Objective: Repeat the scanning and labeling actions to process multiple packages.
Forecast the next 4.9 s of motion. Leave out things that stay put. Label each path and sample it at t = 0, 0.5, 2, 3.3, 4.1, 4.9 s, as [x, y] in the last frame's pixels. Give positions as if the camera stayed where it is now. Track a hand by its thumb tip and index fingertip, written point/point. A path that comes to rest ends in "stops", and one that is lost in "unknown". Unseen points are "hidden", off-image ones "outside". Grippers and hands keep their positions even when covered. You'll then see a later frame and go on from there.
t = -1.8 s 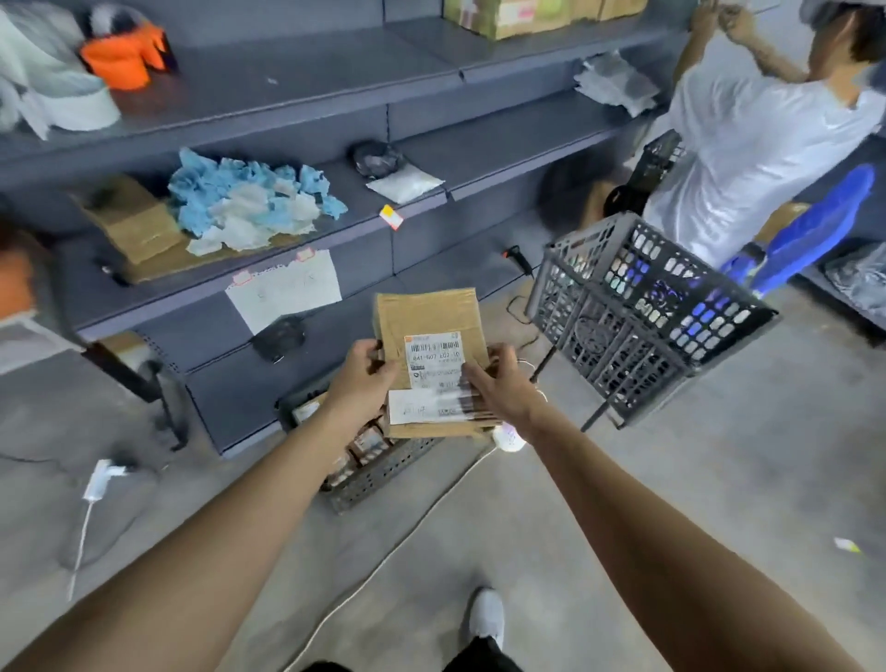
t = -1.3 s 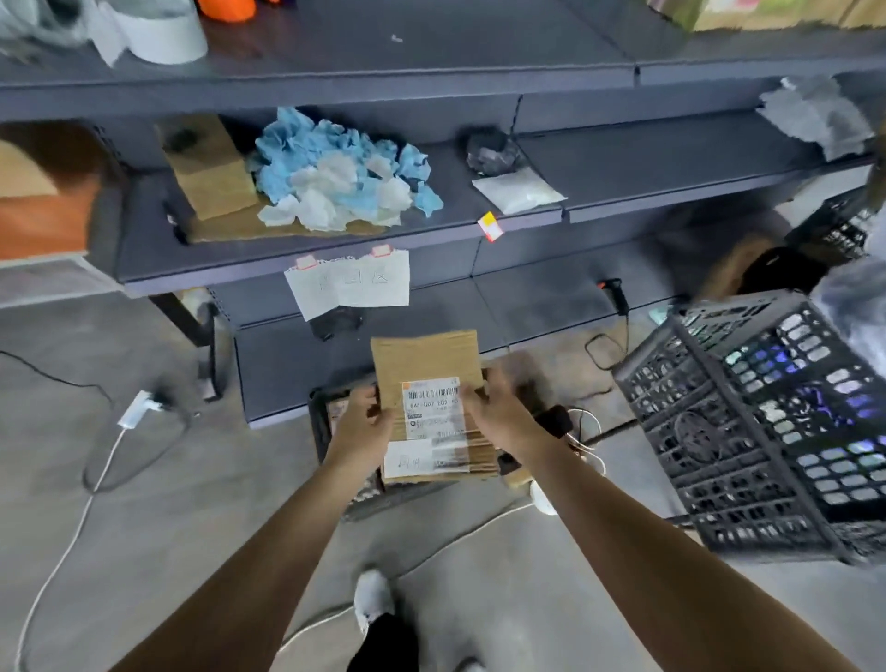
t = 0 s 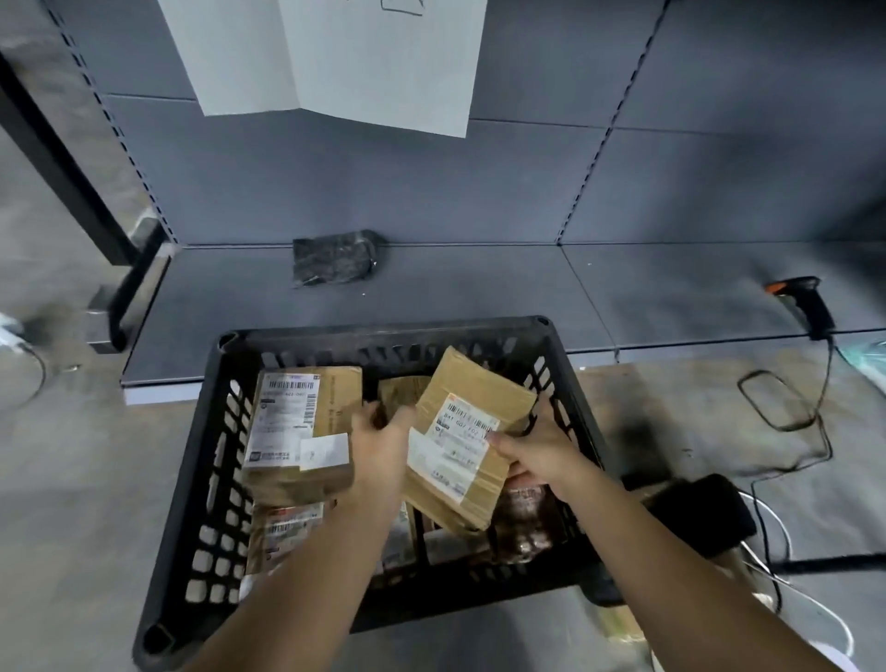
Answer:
brown cardboard parcel with shipping label: [460, 439] [457, 401] [465, 374] stops
left hand: [416, 411]/[387, 402] [453, 433]/[407, 397] [561, 344]/[188, 71] unknown
right hand: [486, 447]/[527, 391] [490, 406]/[533, 401] [753, 232]/[793, 152] unknown

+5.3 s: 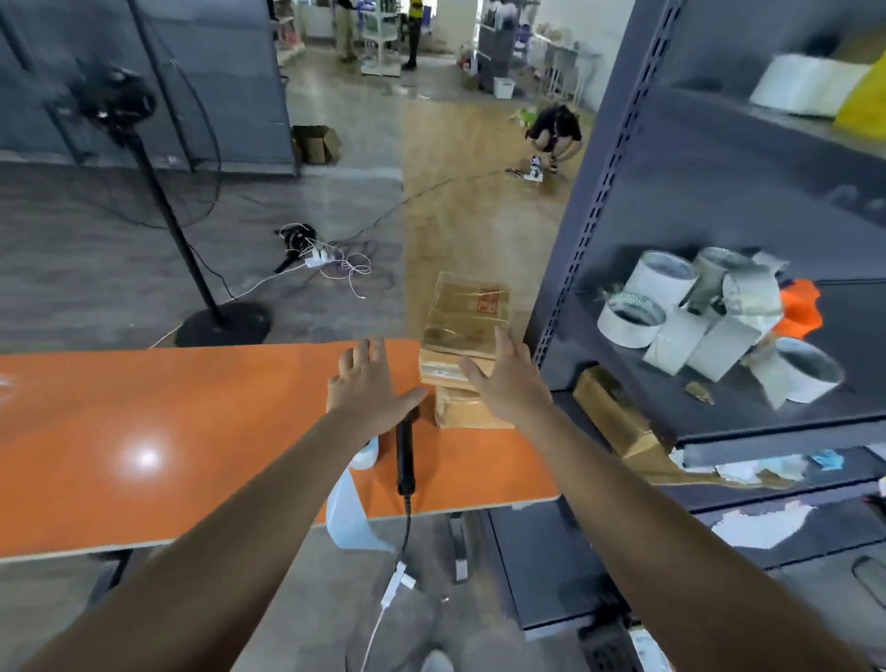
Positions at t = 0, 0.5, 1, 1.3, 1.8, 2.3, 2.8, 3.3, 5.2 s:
taped cardboard box with shipping label and red stamp: [465, 327] [469, 323] [391, 301] [289, 310] [240, 403] [239, 410] [188, 407] [226, 422] [230, 419]
black handheld barcode scanner: [404, 446] [404, 446] [404, 446] [404, 446] [404, 446] [404, 446] [404, 446] [404, 446] [286, 395]
left hand: [426, 384]/[375, 327] [456, 343]/[444, 321] [380, 311]/[362, 311] [274, 325]/[266, 322] [218, 373]/[231, 383] [210, 418]/[204, 401] [164, 417]/[149, 432] [183, 454]/[200, 425] [275, 448]/[261, 392]
right hand: [460, 358]/[500, 325] [485, 325]/[513, 331] [401, 284]/[425, 291] [291, 298]/[322, 304] [215, 383]/[273, 359] [235, 410]/[270, 386] [190, 428]/[236, 401] [206, 448]/[270, 410] [310, 404]/[306, 406]

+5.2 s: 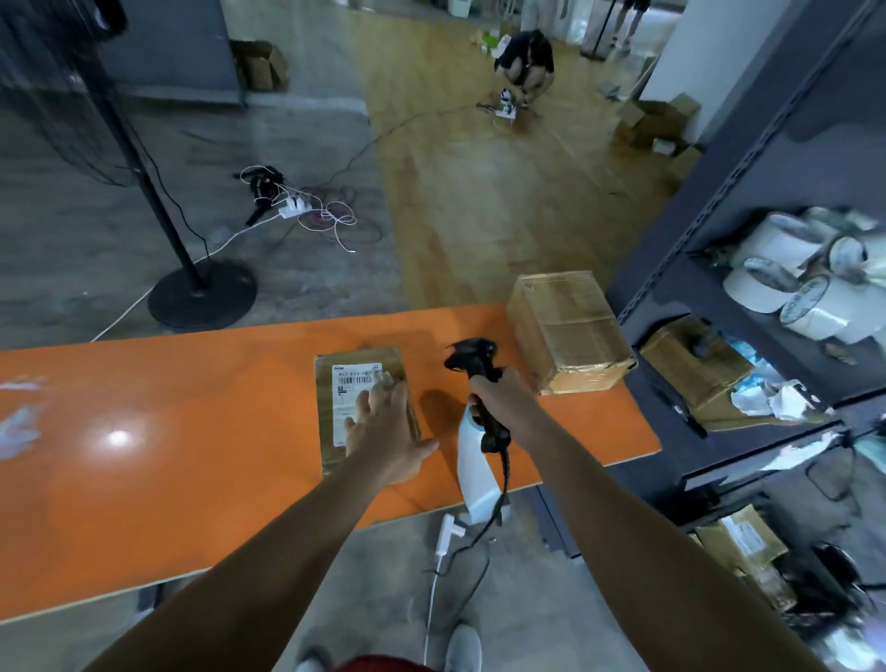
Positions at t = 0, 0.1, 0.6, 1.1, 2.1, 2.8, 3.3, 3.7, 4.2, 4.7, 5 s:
black handheld barcode scanner: [483, 388] [460, 385] [382, 379] [383, 380] [533, 399] [521, 387] stops
label roll with trailing blue backing: [472, 421] [472, 421] [472, 421] [472, 421] [472, 421] [478, 417] [476, 404] [474, 395] [465, 381] [454, 383] [453, 387]
small white handwritten sticker: hidden hidden hidden hidden hidden hidden hidden hidden [465, 374] [454, 382] [453, 389]
left hand: [438, 439]/[401, 379] [422, 441]/[387, 379] [378, 447]/[337, 393] [383, 444]/[343, 399] [482, 424]/[464, 380] [466, 441]/[456, 414] [464, 405]/[456, 415] [467, 395]/[462, 404] [456, 392]/[450, 386] [443, 405]/[433, 390] [440, 406]/[432, 388]
right hand: [478, 391]/[479, 394] [451, 386]/[454, 389] [383, 369]/[390, 383] [385, 371]/[392, 386] [517, 410]/[520, 398] [462, 429]/[479, 421] [488, 411]/[485, 417] [488, 406]/[480, 399] [479, 396]/[480, 365] [470, 389]/[467, 364] [467, 381]/[465, 372]

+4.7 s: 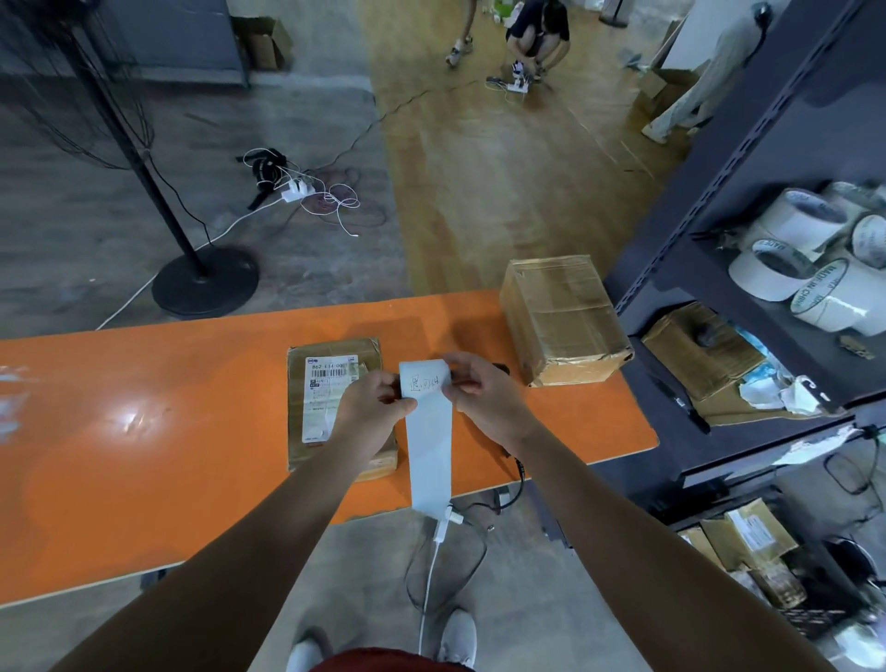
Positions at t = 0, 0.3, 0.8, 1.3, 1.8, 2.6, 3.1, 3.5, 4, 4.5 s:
label roll with trailing blue backing: [425, 378] [424, 382] [427, 388] [437, 388] [455, 404] [438, 423] [450, 417] stops
small white handwritten sticker: [426, 377] [425, 384] [429, 385] [435, 382] [432, 392] [380, 405] [364, 423] [377, 434] stops
left hand: [413, 402]/[404, 385] [410, 402]/[403, 384] [414, 401]/[397, 375] [412, 381]/[415, 381] [408, 393]/[413, 394] [353, 411]/[365, 407] [335, 436]/[338, 439] [348, 423]/[344, 441] [350, 428]/[320, 423] [349, 425]/[297, 428]
right hand: [442, 384]/[441, 358] [439, 376]/[439, 366] [447, 372]/[449, 374] [440, 410]/[453, 372] [464, 413]/[461, 362] [433, 402]/[435, 400] [382, 406]/[386, 413] [390, 419]/[395, 423] [381, 422]/[402, 431] [371, 417]/[382, 409]

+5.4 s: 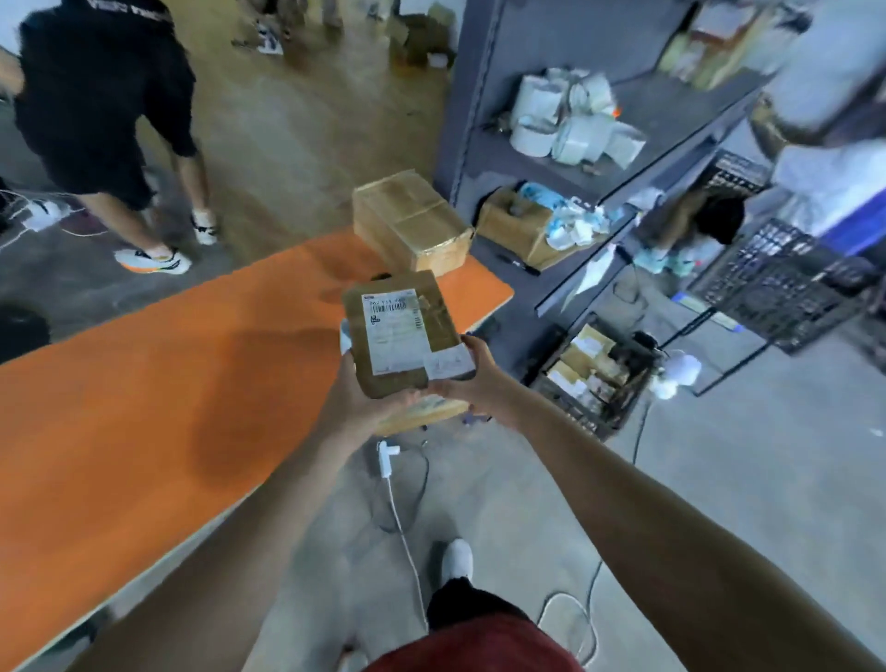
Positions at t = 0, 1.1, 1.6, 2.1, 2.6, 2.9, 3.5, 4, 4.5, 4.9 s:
taped cardboard box with shipping label and red stamp: [404, 339] outside outside outside [862, 330] [841, 310] [713, 315] [637, 356] [610, 390] [619, 376]
small white handwritten sticker: [448, 363] outside outside outside outside [873, 325] [737, 338] [644, 376] [614, 411] [624, 393]
left hand: [420, 393]/[371, 355] outside outside outside outside/[858, 328] [878, 329]/[847, 302] [719, 322]/[692, 327] [630, 358]/[625, 358] [609, 389]/[598, 396] [619, 376]/[620, 380]
right hand: [432, 388]/[454, 344] outside outside outside [878, 317]/[858, 331] [843, 290]/[819, 280] [728, 299]/[719, 292] [654, 346]/[643, 340] [626, 386]/[613, 372] [632, 372]/[614, 359]

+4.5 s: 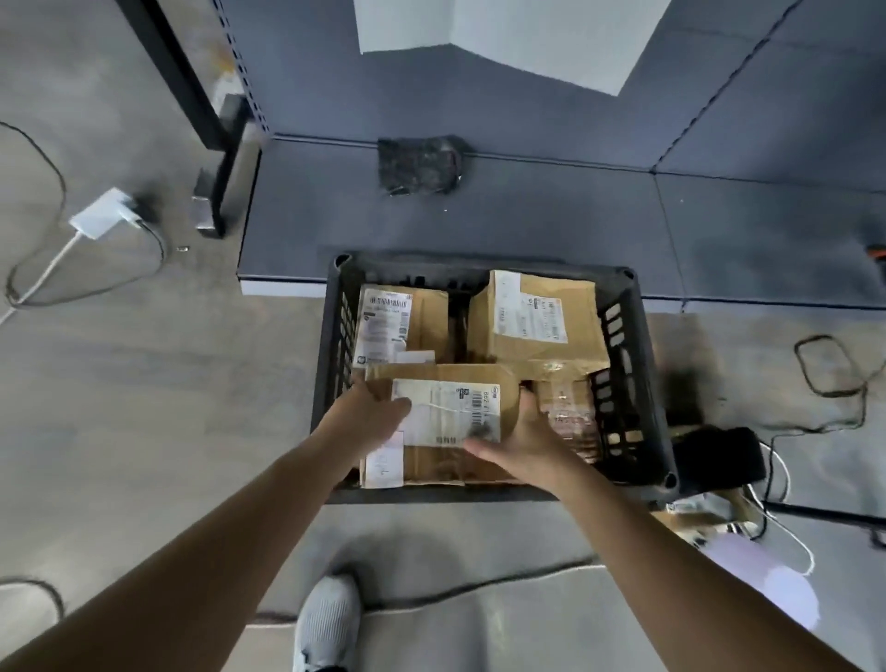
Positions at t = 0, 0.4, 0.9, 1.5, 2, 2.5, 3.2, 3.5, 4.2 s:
taped cardboard box with shipping label and red stamp: [440, 423] [491, 416] [535, 419] [542, 417] [531, 414] [531, 414] [531, 414] [531, 414] hidden
small white handwritten sticker: [383, 461] [444, 453] [495, 451] [506, 448] [489, 454] [489, 454] [489, 454] [489, 454] hidden
left hand: [402, 403]/[386, 399] [455, 402]/[457, 415] [509, 420]/[505, 412] [522, 408]/[503, 392] [650, 451]/[544, 309] unknown
right hand: [460, 443]/[501, 400] [514, 433]/[544, 383] [558, 442]/[597, 361] [557, 430]/[598, 358] [686, 458]/[739, 327] unknown

